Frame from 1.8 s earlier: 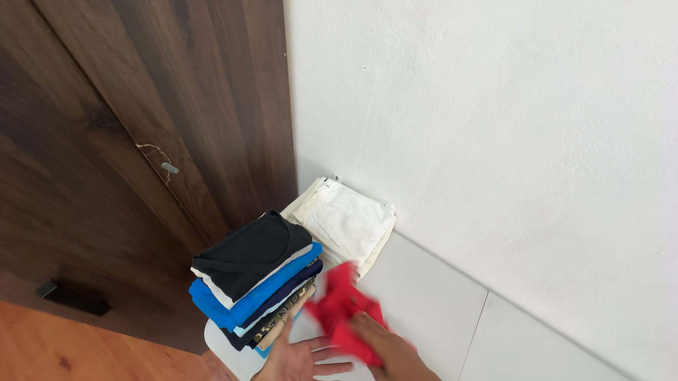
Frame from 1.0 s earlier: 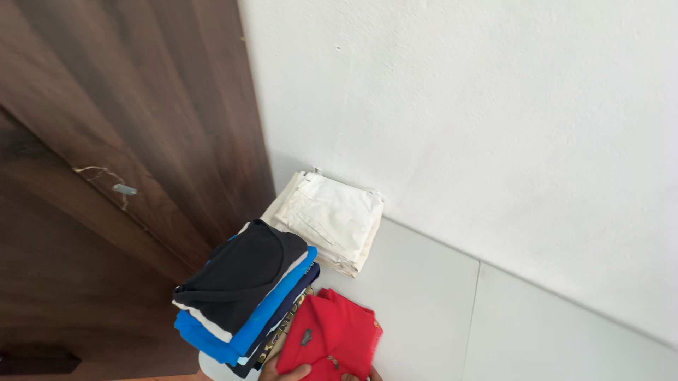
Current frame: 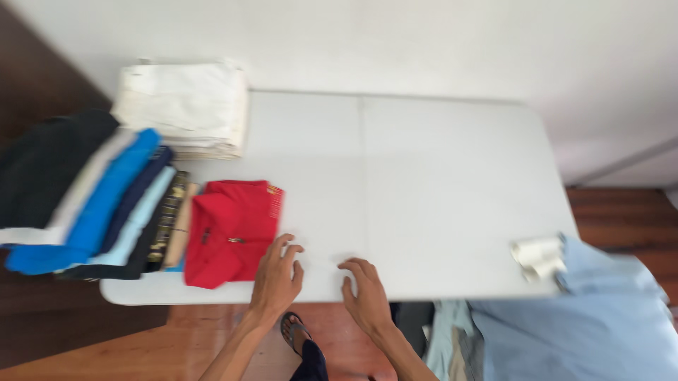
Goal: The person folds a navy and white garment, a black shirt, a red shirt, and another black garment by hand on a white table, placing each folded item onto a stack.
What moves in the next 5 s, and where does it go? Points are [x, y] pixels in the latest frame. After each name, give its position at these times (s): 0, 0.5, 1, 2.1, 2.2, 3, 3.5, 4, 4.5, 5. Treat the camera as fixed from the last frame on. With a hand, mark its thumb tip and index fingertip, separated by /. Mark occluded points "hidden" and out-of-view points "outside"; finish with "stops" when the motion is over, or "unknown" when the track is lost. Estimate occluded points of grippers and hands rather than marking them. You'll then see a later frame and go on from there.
dark navy T-shirt: hidden [405, 290] [405, 290] [405, 290] [398, 281] [456, 312] outside outside outside [544, 306]
pale mint T-shirt: [447, 333] [447, 333] [447, 333] [405, 317] [396, 309] [465, 343] outside outside outside outside
left hand: [294, 264]/[297, 248] [395, 354]/[399, 355] [386, 321]/[384, 309] [357, 290]/[351, 284] [360, 292]/[355, 288] [436, 349]/[452, 338] [609, 370]/[632, 358] outside [535, 322]/[546, 295] [527, 234]/[563, 224]
right hand: [346, 280]/[342, 267] outside/[438, 378] [408, 364]/[409, 354] [369, 341]/[369, 341] [364, 333]/[363, 333] [442, 357]/[435, 355] [532, 378]/[561, 352] outside [581, 376]/outside [499, 259]/[519, 221]

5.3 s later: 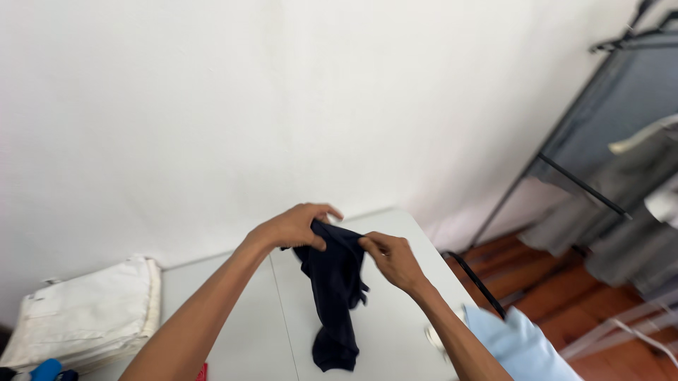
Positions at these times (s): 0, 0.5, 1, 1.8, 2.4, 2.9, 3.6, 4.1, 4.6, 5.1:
dark navy T-shirt: [335, 288] [312, 266] [286, 237] [211, 249] [201, 241] [241, 253] [296, 224] [321, 215] [335, 295] [336, 298]
left hand: [322, 254]/[339, 222] [315, 214]/[301, 215] [276, 188]/[265, 185] [193, 183]/[197, 181] [205, 179]/[210, 176] [196, 176]/[200, 174] [190, 221]/[194, 213] [227, 231]/[238, 221] [258, 294]/[263, 292] [251, 273]/[247, 270]
right hand: [363, 241]/[361, 246] [321, 240]/[329, 200] [316, 191]/[318, 206] [371, 225]/[369, 228] [234, 270]/[255, 244] [320, 259]/[324, 258] [371, 190]/[379, 192] [414, 211]/[410, 201] [407, 290]/[405, 289] [410, 245]/[417, 247]

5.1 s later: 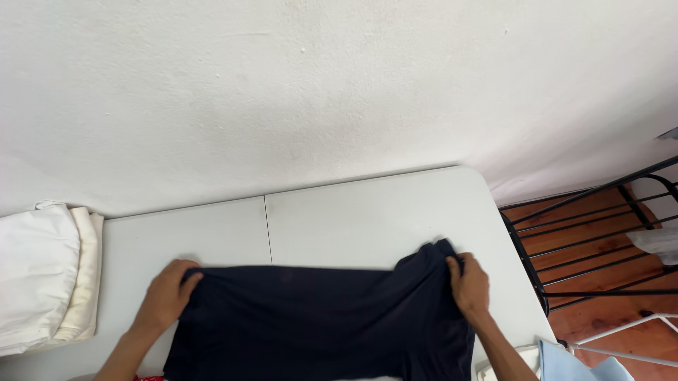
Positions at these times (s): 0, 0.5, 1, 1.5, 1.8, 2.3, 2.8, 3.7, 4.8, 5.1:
dark navy T-shirt: [323, 321] [325, 300] [325, 298] [325, 297] [317, 311] [312, 293] [310, 293] [316, 300] [315, 302] [307, 300]
left hand: [199, 272]/[196, 264] [251, 321]/[248, 285] [249, 344]/[228, 304] [251, 344]/[223, 302] [219, 302]/[209, 281] [197, 248]/[188, 248] [250, 306]/[238, 268] [210, 288]/[194, 260] [258, 324]/[255, 289] [245, 334]/[242, 299]
right hand: [445, 258]/[453, 259] [424, 309]/[454, 293] [453, 354]/[458, 371] [446, 367]/[464, 364] [442, 305]/[455, 286] [436, 233]/[445, 239] [395, 302]/[414, 276] [416, 277]/[430, 251] [443, 350]/[439, 336] [431, 289]/[431, 280]

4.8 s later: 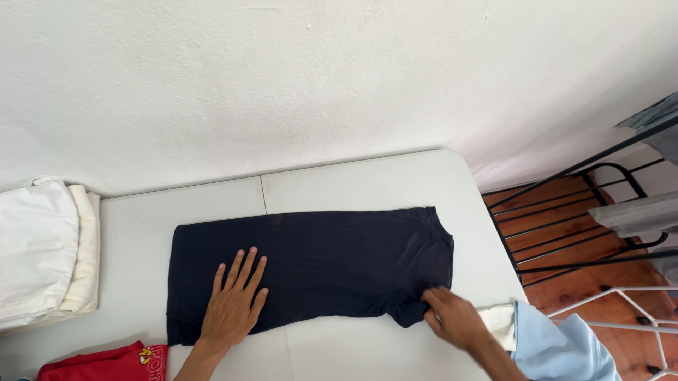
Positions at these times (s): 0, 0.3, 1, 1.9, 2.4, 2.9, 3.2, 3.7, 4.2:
dark navy T-shirt: [316, 269] [309, 266] [314, 262] [321, 260] [322, 257] [323, 257] [331, 257] [335, 263] [313, 267]
left hand: [265, 288]/[262, 258] [254, 297]/[249, 267] [217, 335]/[218, 328] [209, 343]/[208, 311] [196, 308]/[196, 305] [179, 288]/[178, 288] [215, 295]/[189, 292] [200, 261]/[207, 277] [178, 268]/[194, 272]
right hand: [429, 307]/[425, 296] [419, 254]/[419, 248] [448, 307]/[457, 293] [364, 302]/[361, 280] [363, 275]/[370, 281] [361, 277]/[368, 265] [232, 336]/[230, 305] [225, 310]/[218, 285] [292, 267]/[314, 235]

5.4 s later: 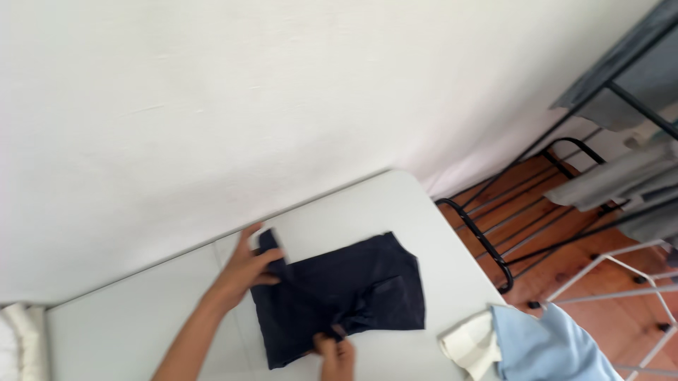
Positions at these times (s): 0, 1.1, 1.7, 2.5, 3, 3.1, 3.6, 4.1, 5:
dark navy T-shirt: [334, 296] [328, 308] [340, 331] [344, 317] [341, 320] [342, 317] [345, 322] [239, 374] outside
left hand: [282, 250]/[261, 228] [257, 326]/[256, 319] [283, 379]/[294, 365] [316, 300]/[311, 297] [313, 294]/[301, 280] [340, 309]/[344, 284] [322, 319]/[305, 290] outside outside
right hand: [324, 336]/[316, 337] [324, 379]/[322, 370] outside [381, 312]/[382, 332] [378, 308]/[388, 299] [345, 313]/[352, 291] [364, 329]/[405, 332] outside outside

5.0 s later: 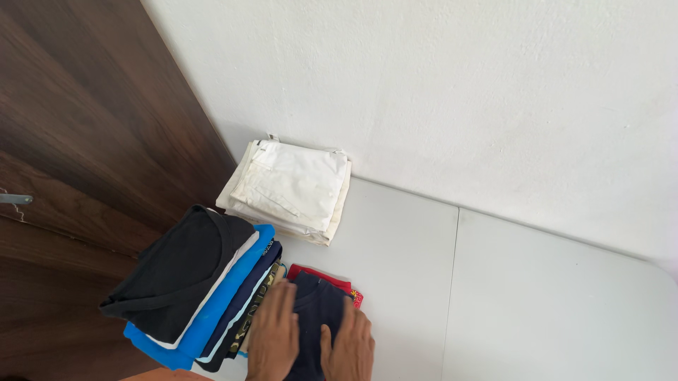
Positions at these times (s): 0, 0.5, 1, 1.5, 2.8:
dark navy T-shirt: [314, 317] [314, 325] [284, 285] [284, 285] hidden
left hand: [292, 318]/[288, 286] [310, 326]/[305, 295] outside outside [627, 213]/[656, 243]
right hand: [326, 331]/[351, 303] [316, 336]/[318, 300] outside outside outside

